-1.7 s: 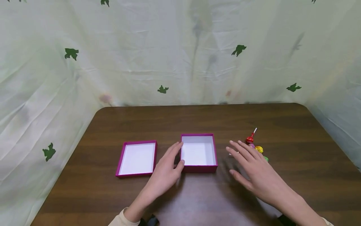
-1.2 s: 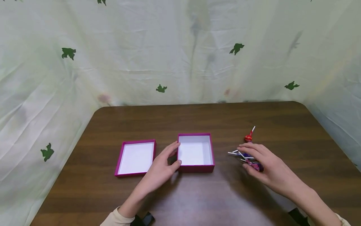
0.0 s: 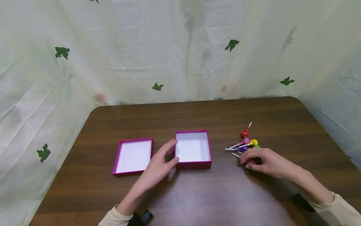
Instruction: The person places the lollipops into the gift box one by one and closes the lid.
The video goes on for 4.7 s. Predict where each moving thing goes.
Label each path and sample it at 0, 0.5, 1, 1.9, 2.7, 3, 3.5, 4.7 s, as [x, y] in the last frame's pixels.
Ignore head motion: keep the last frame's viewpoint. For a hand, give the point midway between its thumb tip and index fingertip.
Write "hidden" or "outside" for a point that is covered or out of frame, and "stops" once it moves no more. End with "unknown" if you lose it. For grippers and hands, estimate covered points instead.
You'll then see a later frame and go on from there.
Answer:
pink lollipop: [250, 163] [248, 164] [242, 161] [233, 154] [224, 150] [221, 149] [213, 146] [188, 142]
right hand: [239, 166] [240, 165] [234, 164] [225, 157] [216, 154] [213, 153] [204, 149] [181, 144]

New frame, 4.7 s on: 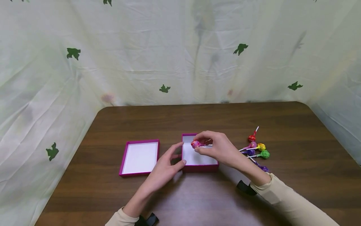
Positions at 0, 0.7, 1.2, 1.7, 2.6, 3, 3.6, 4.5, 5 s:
pink lollipop: [196, 144] [190, 146] stops
right hand: [189, 146] [182, 146] [180, 147] [181, 147] [183, 144] [193, 149] [217, 161] [248, 168] [250, 171]

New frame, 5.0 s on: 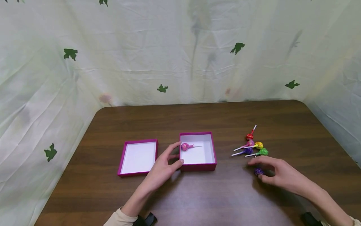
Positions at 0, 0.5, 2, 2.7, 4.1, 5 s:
purple lollipop: [258, 171] [254, 171] [236, 162] [220, 155] [190, 148] [185, 150]
right hand: [247, 170] [246, 172] [230, 163] [213, 156] [184, 150] [179, 153]

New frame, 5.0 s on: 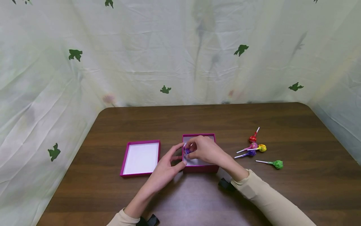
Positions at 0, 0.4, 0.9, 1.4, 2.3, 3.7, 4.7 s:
right hand: [182, 154] [183, 151] [183, 151] [184, 151] [196, 149] [253, 164] [271, 171]

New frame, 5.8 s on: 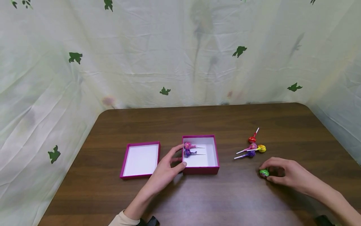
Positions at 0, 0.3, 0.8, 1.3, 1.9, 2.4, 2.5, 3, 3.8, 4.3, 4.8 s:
green lollipop: [264, 173] [261, 172] [254, 169] [248, 166] [235, 157] [226, 152] [223, 150] [208, 149] [193, 152] [188, 156] [187, 159]
right hand: [258, 175] [255, 175] [247, 171] [241, 167] [230, 159] [220, 154] [217, 152] [201, 152] [187, 155] [183, 159] [183, 159]

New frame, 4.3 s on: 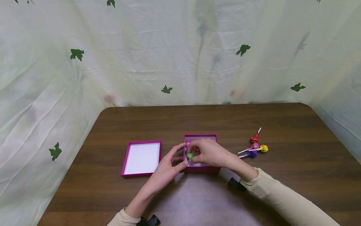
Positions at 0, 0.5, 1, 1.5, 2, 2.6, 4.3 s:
right hand: [185, 158] [184, 158] [185, 158] [187, 157] [192, 156] [220, 149] [248, 139]

